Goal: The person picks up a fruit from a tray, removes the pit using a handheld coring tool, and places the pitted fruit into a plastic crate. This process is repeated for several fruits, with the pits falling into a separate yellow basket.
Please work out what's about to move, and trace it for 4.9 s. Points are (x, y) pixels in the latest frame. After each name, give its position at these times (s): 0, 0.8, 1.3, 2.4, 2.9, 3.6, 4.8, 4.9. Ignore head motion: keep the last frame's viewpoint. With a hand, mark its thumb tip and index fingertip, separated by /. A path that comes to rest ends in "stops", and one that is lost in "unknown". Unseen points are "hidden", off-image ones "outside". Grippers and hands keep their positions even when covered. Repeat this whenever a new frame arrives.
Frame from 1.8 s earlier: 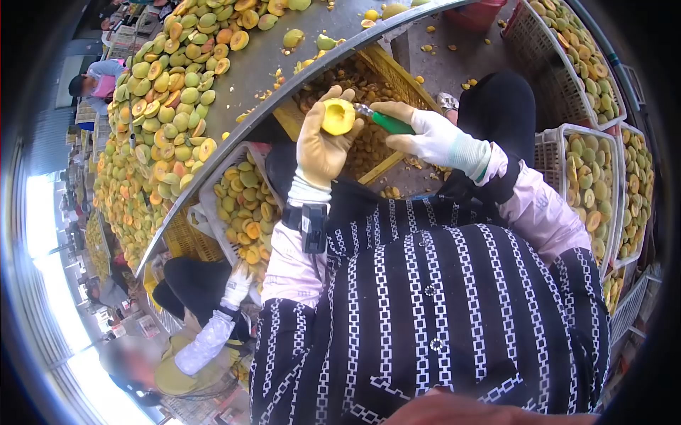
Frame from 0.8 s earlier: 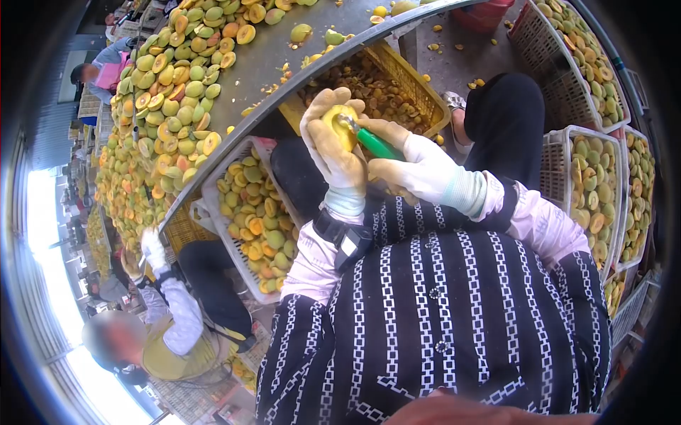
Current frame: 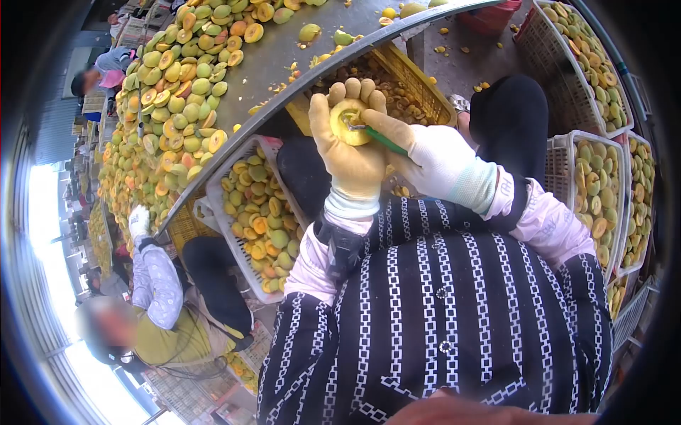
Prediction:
green-handled coring tool: (379, 137) (390, 112) (373, 138) (403, 156) (398, 102) (431, 52) (393, 65) (374, 82)
yellow peach half: (350, 121) (325, 116) (329, 126) (250, 217) hidden hidden hidden hidden
ragged orange peach half: hidden hidden hidden (277, 4) (277, 4) outside (281, 92) (284, 108)
left hand: (311, 102)/(336, 89) (294, 99)/(312, 91) (296, 107)/(315, 101) (231, 219)/(237, 216) (207, 189)/(216, 176) outside (252, 98)/(285, 70) (249, 108)/(285, 78)
right hand: (393, 154)/(367, 114) (395, 132)/(379, 98) (397, 145)/(363, 122) (407, 166)/(398, 143) (401, 114)/(396, 96) (436, 56)/(430, 58) (409, 83)/(387, 63) (388, 103)/(362, 70)

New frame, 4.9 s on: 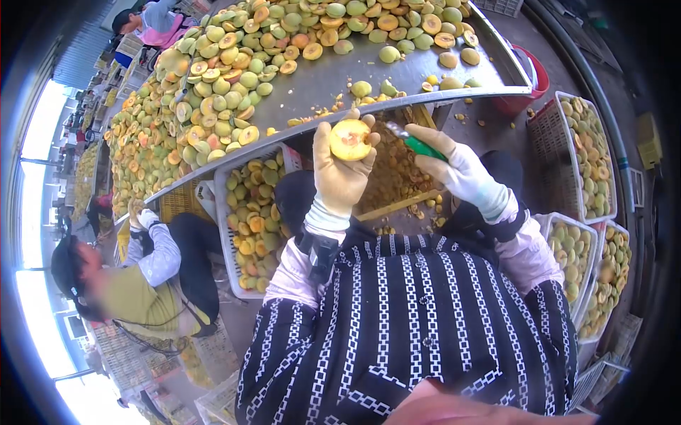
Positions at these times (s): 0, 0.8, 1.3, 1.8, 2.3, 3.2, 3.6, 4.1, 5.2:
green-handled coring tool: (417, 145) (386, 167) (376, 149) (405, 112) (402, 119) (391, 128) (388, 148) (369, 152) (382, 172)
ragged orange peach half: (350, 139) (365, 155) (349, 135) (377, 123) (347, 133) (308, 124) (337, 138) (345, 139) (364, 158)
left hand: (319, 126)/(354, 116) (339, 126)/(374, 130) (322, 123)/(350, 115) (354, 110)/(382, 98) (330, 127)/(356, 116) (293, 122)/(314, 102) (310, 127)/(338, 112) (318, 127)/(348, 114) (347, 130)/(372, 143)
right hand: (422, 162)/(411, 133) (405, 196)/(381, 151) (382, 160)/(370, 121) (395, 123)/(394, 107) (398, 134)/(397, 114) (394, 143)/(388, 123) (395, 159)/(382, 126) (379, 167)/(371, 132) (388, 188)/(391, 167)

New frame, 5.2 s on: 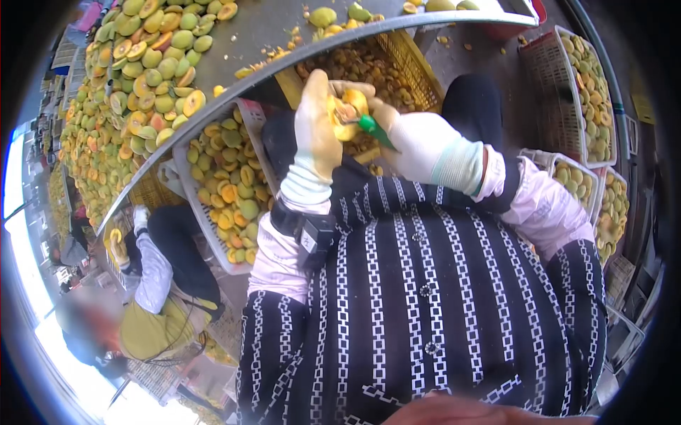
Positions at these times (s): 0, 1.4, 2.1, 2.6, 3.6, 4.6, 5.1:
green-handled coring tool: (372, 127) (365, 130) (354, 121) (365, 123) (381, 140) (389, 81) (361, 73)
ragged orange peach half: (347, 114) (338, 108) (334, 97) (346, 106) (351, 123) (330, 101) (336, 92)
left hand: (315, 76)/(354, 88) (310, 82)/(341, 91) (302, 77)/(336, 83) (316, 81)/(346, 91) (339, 87)/(370, 100) (324, 96)/(324, 74) (329, 93)/(332, 72)
right hand: (383, 149)/(384, 119) (368, 164)/(370, 155) (354, 151)/(363, 151) (368, 149)/(379, 155) (387, 165)/(407, 169) (384, 96)/(389, 81) (351, 94)/(354, 81)

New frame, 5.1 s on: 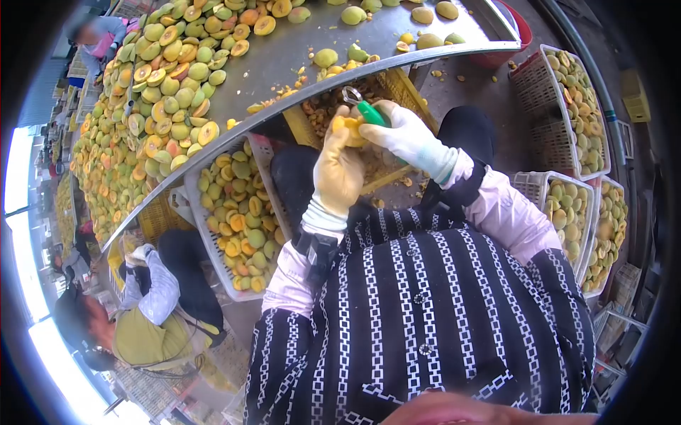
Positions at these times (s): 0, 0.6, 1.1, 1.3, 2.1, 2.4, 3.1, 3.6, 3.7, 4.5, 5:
green-handled coring tool: (369, 113) (380, 128) (402, 138) (407, 141) (441, 92) (436, 98) (386, 153) (394, 172) (390, 171) (372, 175) (358, 166)
ragged orange peach half: (347, 131) (352, 145) (242, 204) (229, 209) hidden hidden hidden hidden hidden hidden hidden
round yellow-green peach half: (281, 7) (281, 7) (281, 7) (281, 7) (261, 6) (275, 20) (314, 128) (357, 163) (356, 163) (337, 154) (316, 158)
left hand: (341, 131)/(343, 111) (347, 143)/(351, 132) (238, 206)/(239, 199) (230, 205)/(229, 201) (271, 12)/(259, 3) (287, 36)/(267, 27) (278, 124)/(311, 91) (309, 144)/(348, 103) (307, 143)/(345, 106) (291, 124)/(344, 112) (284, 151)/(307, 121)
right hand: (360, 133)/(362, 119) (384, 139)/(377, 114) (400, 148)/(400, 134) (403, 151)/(407, 136) (438, 103)/(435, 86) (435, 110)/(432, 91) (399, 172)/(377, 131) (406, 187)/(385, 147) (404, 190)/(379, 147) (380, 195)/(352, 149) (362, 194)/(370, 171)

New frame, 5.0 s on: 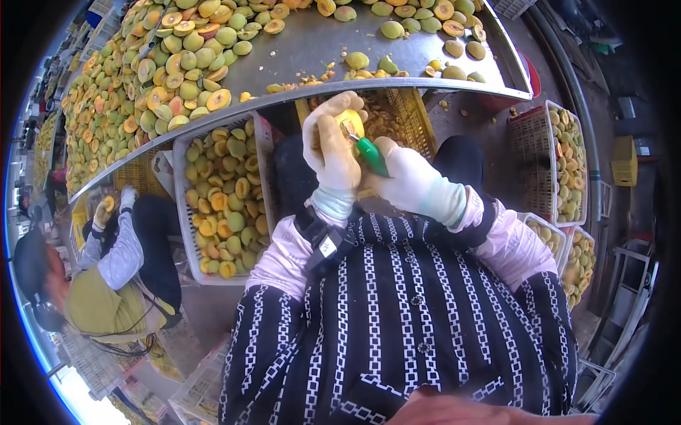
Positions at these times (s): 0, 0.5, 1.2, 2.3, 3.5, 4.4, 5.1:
green-handled coring tool: (369, 153) (359, 158) (359, 158) (404, 138) (415, 122) (404, 125) (417, 158)
round yellow-green peach half: (349, 127) (340, 137) (339, 136) (351, 133) (384, 168) (386, 139) (224, 193)
left hand: (319, 116)/(342, 100) (329, 103)/(356, 112) (317, 113)/(341, 106) (326, 116)/(343, 116) (350, 126)/(393, 140) (381, 152)/(379, 118) (217, 199)/(227, 183)
right hand: (368, 178)/(378, 159) (362, 179)/(369, 159) (356, 178)/(373, 183) (388, 140)/(392, 150) (403, 135)/(411, 117) (394, 136)/(391, 117) (408, 144)/(405, 140)

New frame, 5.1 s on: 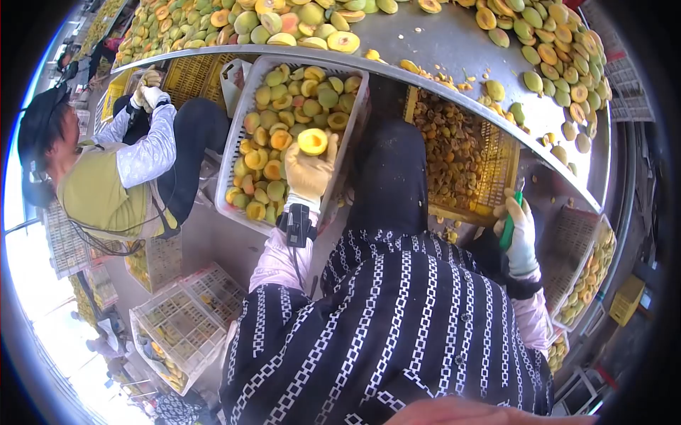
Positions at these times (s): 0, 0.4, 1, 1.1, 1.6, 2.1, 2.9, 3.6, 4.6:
green-handled coring tool: (512, 215) (502, 205) (516, 178) (523, 180) (561, 202) (549, 214) (543, 233) (543, 225) (535, 204)
round yellow-green peach half: (312, 141) (294, 109) hidden hidden hidden hidden hidden hidden hidden
orange peach half: (485, 18) (485, 18) (485, 18) (485, 18) (493, 16) (459, 34) (524, 183) (535, 202) (529, 179)
left hand: (296, 142)/(312, 131) (306, 111)/(290, 101) (314, 109)/(305, 103) (347, 89)/(345, 81) (486, 30)/(503, 25) (463, 23)/(468, 36) (524, 154)/(542, 156) (547, 177)/(547, 170) (535, 156)/(540, 153)
right hand: (513, 200)/(507, 192) (499, 195)/(497, 187) (512, 174)/(505, 168) (520, 175)/(514, 169) (558, 200)/(555, 191) (547, 213)/(545, 201) (534, 242)/(561, 214) (535, 242)/(561, 209) (526, 222)/(553, 191)

